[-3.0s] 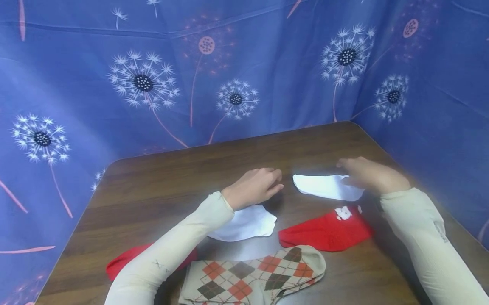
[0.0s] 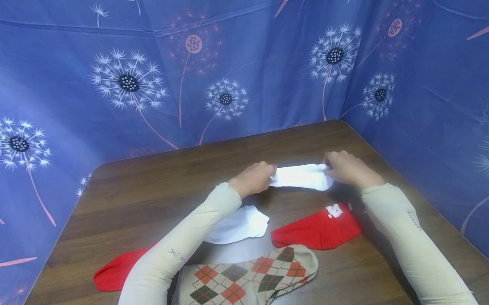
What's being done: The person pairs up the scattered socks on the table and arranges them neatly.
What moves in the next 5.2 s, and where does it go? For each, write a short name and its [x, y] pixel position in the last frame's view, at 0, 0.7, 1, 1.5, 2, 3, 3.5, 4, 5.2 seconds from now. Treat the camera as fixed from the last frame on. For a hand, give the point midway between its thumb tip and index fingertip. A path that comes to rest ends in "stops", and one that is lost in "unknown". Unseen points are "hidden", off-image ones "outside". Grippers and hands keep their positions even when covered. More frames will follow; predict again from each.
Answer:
white ankle sock: [303, 176] [289, 177] [282, 180] [262, 188] [247, 200] [227, 221] [225, 223] [218, 223] [218, 223]
left hand: [276, 179] [263, 181] [255, 185] [237, 195] [220, 207] [207, 230] [208, 231] [183, 217] [101, 246]
right hand: [332, 170] [319, 169] [311, 172] [294, 182] [280, 192] [263, 214] [264, 215] [261, 202] [193, 211]

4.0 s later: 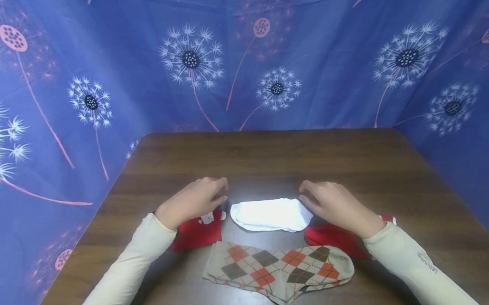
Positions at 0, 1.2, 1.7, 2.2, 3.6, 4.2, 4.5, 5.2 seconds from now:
red sock with white motif: [191, 235] [191, 235] [182, 231] [181, 232] [203, 206] [214, 201] [220, 197] [243, 183]
left hand: [229, 199] [153, 211] [151, 223] [150, 229] [165, 211] [175, 206] [182, 202] [208, 187]
right hand: [307, 199] [242, 196] [217, 209] [216, 220] [244, 192] [255, 187] [261, 184] [282, 172]

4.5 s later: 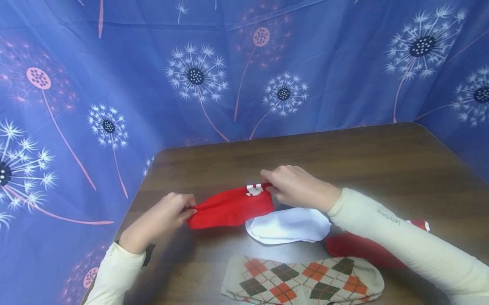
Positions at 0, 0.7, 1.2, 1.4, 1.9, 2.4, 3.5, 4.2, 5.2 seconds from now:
red sock with white motif: [231, 208] [253, 192] [268, 185] [271, 183] [279, 182] [284, 183] stops
left hand: [194, 215] [219, 199] [238, 192] [241, 188] [249, 186] [256, 183] [281, 192] [305, 219] [332, 248]
right hand: [271, 192] [292, 179] [308, 170] [311, 168] [317, 171] [318, 173] [377, 183] [402, 191] [428, 216]

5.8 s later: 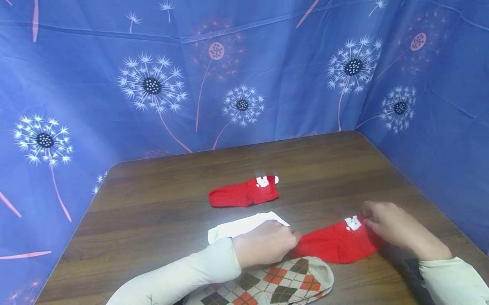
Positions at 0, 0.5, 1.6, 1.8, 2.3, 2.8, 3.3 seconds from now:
red sock with white motif: [338, 242] [339, 227] [316, 213] [307, 208] [285, 202] [268, 194] [251, 190]
left hand: [293, 247] [292, 238] [269, 221] [261, 216] [244, 210] [230, 204] [217, 197]
right hand: [373, 220] [384, 201] [362, 192] [353, 189] [330, 182] [310, 175] [293, 171]

